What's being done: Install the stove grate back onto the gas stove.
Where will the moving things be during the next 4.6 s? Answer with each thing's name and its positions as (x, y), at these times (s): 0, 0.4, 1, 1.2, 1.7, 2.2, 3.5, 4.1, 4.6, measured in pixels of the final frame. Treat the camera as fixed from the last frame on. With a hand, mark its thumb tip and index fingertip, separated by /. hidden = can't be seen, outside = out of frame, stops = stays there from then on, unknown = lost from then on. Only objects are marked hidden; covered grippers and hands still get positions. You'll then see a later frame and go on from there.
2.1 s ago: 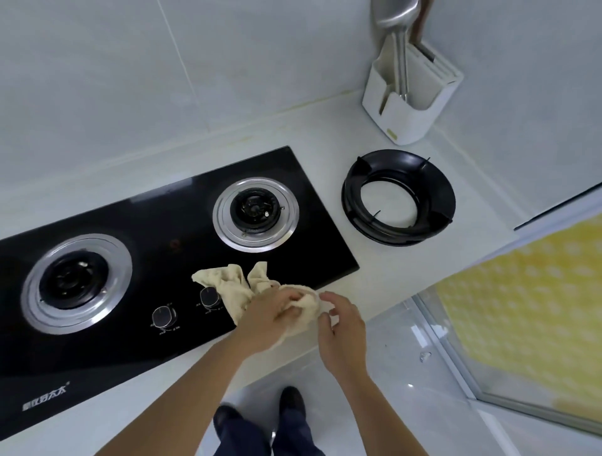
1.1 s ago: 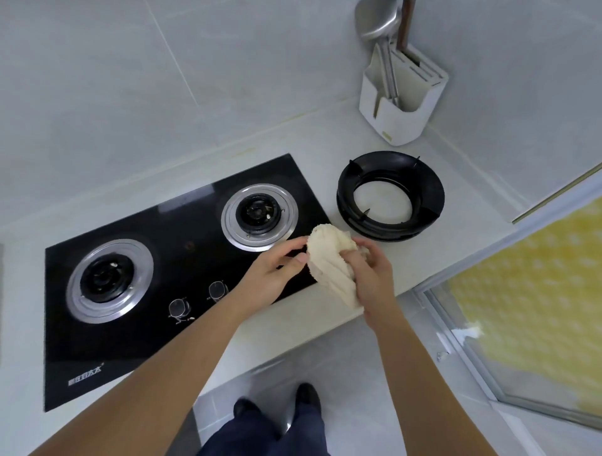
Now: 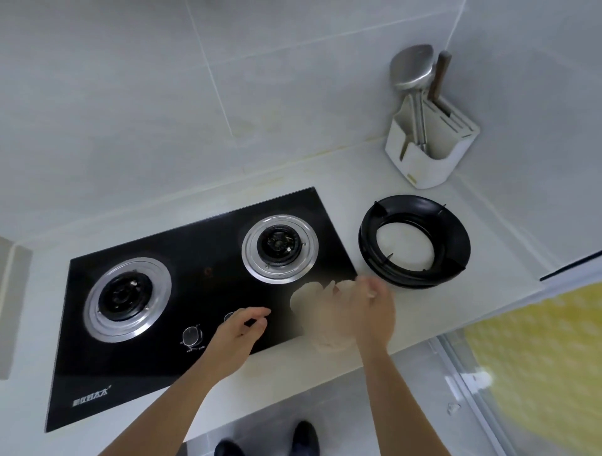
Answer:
black round stove grate: (415, 239) (416, 239) (383, 211) (318, 222) (280, 244) stops
black round stove grate: hidden hidden (409, 245) (409, 245) (409, 245) (409, 245) (403, 234) (167, 263) (120, 296)
left hand: (263, 320)/(271, 312) (251, 312)/(260, 304) (217, 316)/(227, 309) (215, 291)/(223, 283) (248, 289)/(248, 273) (238, 284)/(242, 273) (258, 277)/(270, 276) (112, 301)/(117, 300) (72, 337)/(79, 338)
right hand: (363, 279)/(359, 284) (400, 271)/(395, 276) (375, 260)/(370, 262) (327, 269)/(321, 274) (295, 273)/(294, 279) (287, 273)/(288, 284) (379, 263)/(373, 261) (177, 303)/(174, 310) (131, 331)/(129, 335)

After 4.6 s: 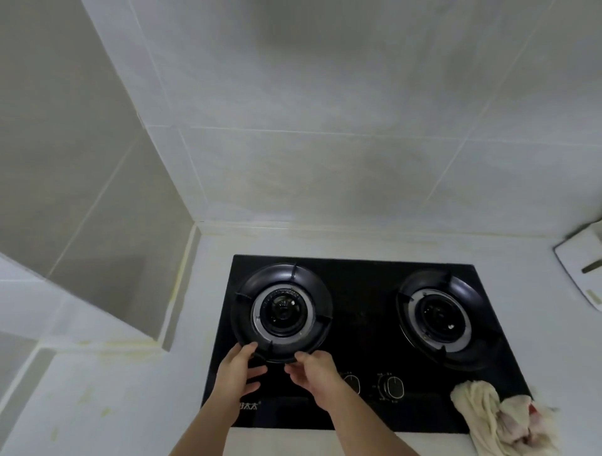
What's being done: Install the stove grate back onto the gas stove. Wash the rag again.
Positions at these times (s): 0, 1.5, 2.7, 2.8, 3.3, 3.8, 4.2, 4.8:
cream cloth rag: (503, 421) (504, 420) outside outside (571, 369) outside outside outside
left hand: (255, 343)/(247, 341) (525, 401)/(528, 398) (536, 373)/(544, 373) (537, 373)/(545, 374) (548, 378)/(554, 377) (513, 414)/(523, 410) (498, 447)/(507, 440) outside/(319, 432)
right hand: (297, 356)/(293, 359) (502, 435)/(499, 403) outside outside (562, 354)/(567, 346) (586, 407)/(593, 405) (567, 435)/(577, 445) (402, 404)/(380, 436)

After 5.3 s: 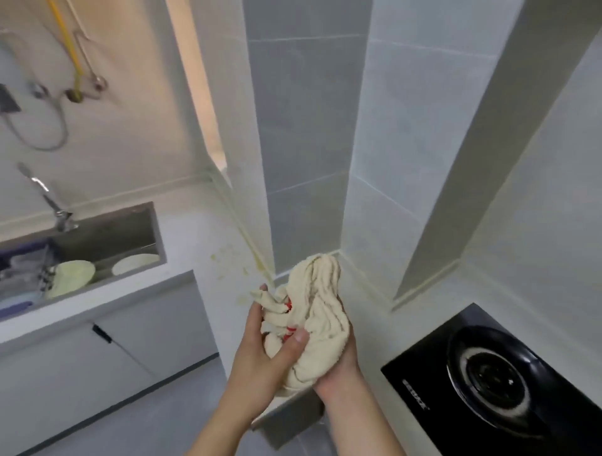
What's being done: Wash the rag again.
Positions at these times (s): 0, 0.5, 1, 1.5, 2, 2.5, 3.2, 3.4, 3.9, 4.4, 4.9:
cream cloth rag: (309, 320) (44, 289) (32, 232) (33, 208) (39, 199) (51, 204) (56, 215) (59, 214) (59, 216) (55, 216) (62, 214)
chrome faucet handle: (66, 226) (66, 226) (66, 226) (66, 226) (57, 226) (51, 223) (44, 221) stops
left hand: (307, 332)/(282, 287) (31, 297)/(9, 270) (37, 241)/(8, 219) (30, 210)/(27, 214) (43, 220)/(47, 222) (54, 217)/(57, 207) (59, 212)/(62, 211) (53, 213)/(60, 215) (55, 221)/(53, 221) (62, 208)/(63, 206) (50, 199)/(68, 210)
right hand: (321, 295)/(290, 287) (62, 256)/(49, 269) (30, 218)/(33, 217) (32, 189)/(31, 187) (41, 194)/(42, 191) (50, 202)/(53, 201) (47, 205)/(55, 207) (59, 203)/(60, 202) (55, 194)/(63, 194) (55, 192)/(69, 197) (68, 199)/(62, 216)

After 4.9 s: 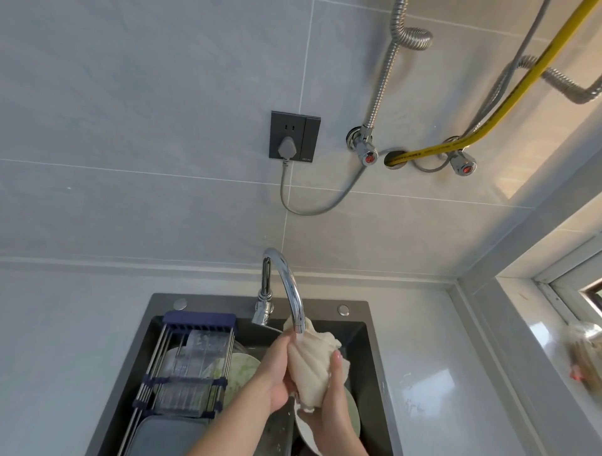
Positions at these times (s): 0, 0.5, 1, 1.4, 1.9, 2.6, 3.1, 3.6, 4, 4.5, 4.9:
cream cloth rag: (310, 362) (294, 365) (292, 367) (297, 365) (300, 364) (295, 368) (293, 367) (296, 378) (306, 365) (294, 361) (299, 364)
left hand: (303, 327)/(311, 343) (289, 334)/(294, 342) (292, 328)/(304, 353) (290, 332)/(290, 339) (295, 330)/(295, 337) (288, 334)/(295, 346) (290, 333)/(291, 343) (293, 348)/(305, 361) (303, 343)/(289, 336) (294, 350)/(293, 347) (291, 350)/(305, 352)
right hand: (333, 348)/(304, 355) (298, 343)/(291, 345) (295, 336)/(289, 348) (299, 344)/(301, 354) (304, 345)/(306, 349) (304, 338)/(308, 332) (296, 346)/(298, 355) (298, 347)/(307, 363) (310, 338)/(317, 352) (320, 342)/(304, 340) (320, 338)/(322, 338)

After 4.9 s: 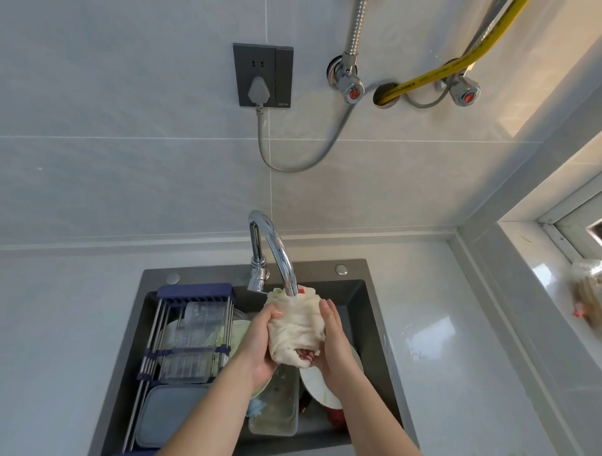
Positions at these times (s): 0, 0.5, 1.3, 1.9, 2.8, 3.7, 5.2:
left hand: (286, 314)/(301, 314) (277, 315)/(282, 314) (280, 296)/(288, 310) (281, 303)/(302, 325) (285, 299)/(292, 313) (289, 296)/(298, 303) (290, 297)/(292, 304)
right hand: (315, 299)/(319, 298) (302, 314)/(313, 303) (308, 298)/(304, 313) (286, 316)/(299, 300) (311, 326)/(308, 316) (300, 303)/(299, 311) (299, 309)/(293, 322)

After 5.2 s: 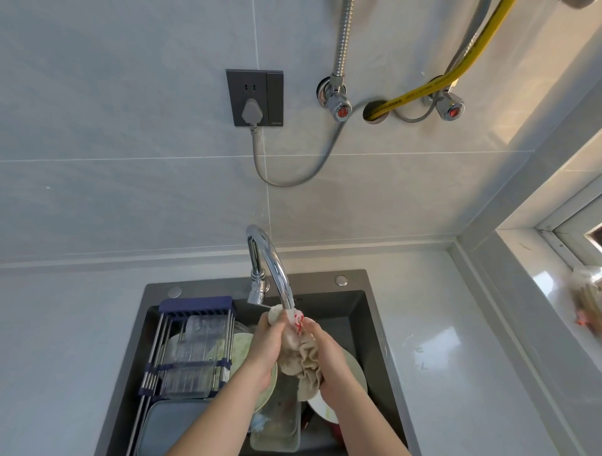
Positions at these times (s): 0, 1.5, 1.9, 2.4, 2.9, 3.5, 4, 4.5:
cream cloth rag: (298, 350) (292, 345) (308, 342) (295, 344) (295, 339) (294, 350) (328, 352) (327, 336)
left hand: (288, 310)/(290, 316) (292, 320)/(291, 335) (301, 331)/(303, 329) (286, 310)/(296, 322) (299, 302)/(294, 310) (285, 324)/(294, 334) (278, 287)/(287, 287) (349, 329)/(333, 323)
right hand: (297, 322)/(291, 335) (287, 365)/(293, 327) (330, 325)/(307, 336) (300, 334)/(287, 332) (305, 312)/(289, 324) (311, 332)/(292, 354) (353, 337)/(335, 348) (336, 333)/(334, 339)

